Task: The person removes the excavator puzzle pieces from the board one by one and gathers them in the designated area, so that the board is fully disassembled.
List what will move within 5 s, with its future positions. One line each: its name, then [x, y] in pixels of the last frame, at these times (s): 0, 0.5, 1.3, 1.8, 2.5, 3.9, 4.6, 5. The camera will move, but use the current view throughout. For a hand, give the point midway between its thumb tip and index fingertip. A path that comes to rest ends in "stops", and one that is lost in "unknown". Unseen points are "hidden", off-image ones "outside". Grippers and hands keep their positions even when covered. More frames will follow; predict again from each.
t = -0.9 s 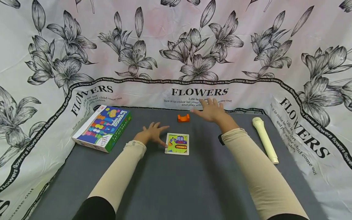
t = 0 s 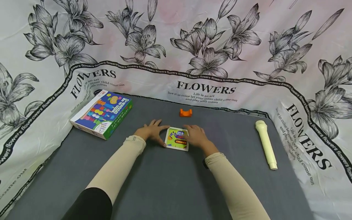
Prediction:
green top-left corner puzzle piece: [172, 133] [172, 133] [172, 133] [172, 133] [171, 133] [172, 132] [196, 132] [194, 134]
right hand: [185, 130] [175, 130] [175, 130] [174, 130] [173, 130] [175, 127] [198, 129] [197, 130]

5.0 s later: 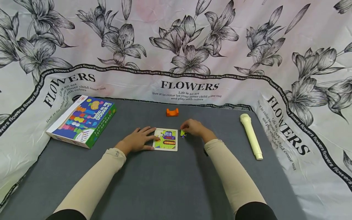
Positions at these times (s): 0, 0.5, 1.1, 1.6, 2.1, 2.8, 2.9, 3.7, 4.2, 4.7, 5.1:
right hand: [184, 129] [183, 130] [171, 130] [166, 132] stops

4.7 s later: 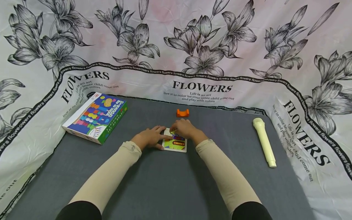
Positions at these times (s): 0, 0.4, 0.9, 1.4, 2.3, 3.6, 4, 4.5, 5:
green and purple top edge puzzle piece: [174, 133] [174, 133] [176, 132] [191, 132] [201, 137] hidden hidden hidden hidden
right hand: [175, 132] [175, 132] [174, 129] [192, 129] [201, 134] [184, 133] [184, 131] [184, 137] [190, 132]

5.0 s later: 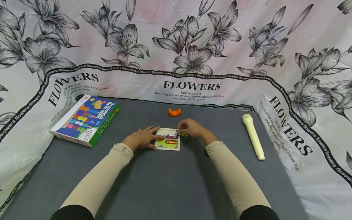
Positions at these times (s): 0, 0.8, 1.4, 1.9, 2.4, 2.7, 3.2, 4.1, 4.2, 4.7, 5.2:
purple and green top-right corner puzzle piece: [179, 132] [203, 135] stops
right hand: [182, 131] [206, 134] [205, 133] [205, 134] [204, 133] [200, 129] [168, 135] [163, 136] stops

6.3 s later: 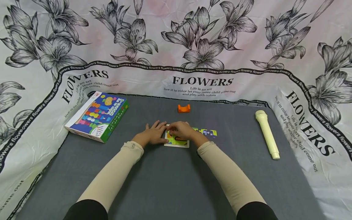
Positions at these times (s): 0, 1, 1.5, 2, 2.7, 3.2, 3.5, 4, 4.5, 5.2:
green and yellow left edge puzzle piece: [171, 134] [171, 134] [171, 134] [173, 132] [190, 135] [195, 139] stops
right hand: [171, 131] [170, 131] [171, 129] [173, 128] [190, 131] [195, 135] [195, 135] [195, 135] [186, 132] [183, 133]

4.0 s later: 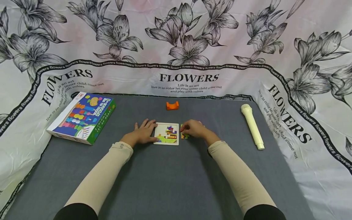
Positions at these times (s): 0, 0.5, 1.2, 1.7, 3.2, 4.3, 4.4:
purple and orange center puzzle piece: [170, 130] [170, 130] [171, 129] [178, 130] [193, 136] hidden hidden
right hand: [184, 132] [175, 130] [172, 130] [178, 130] [196, 137] [175, 133] [175, 133]

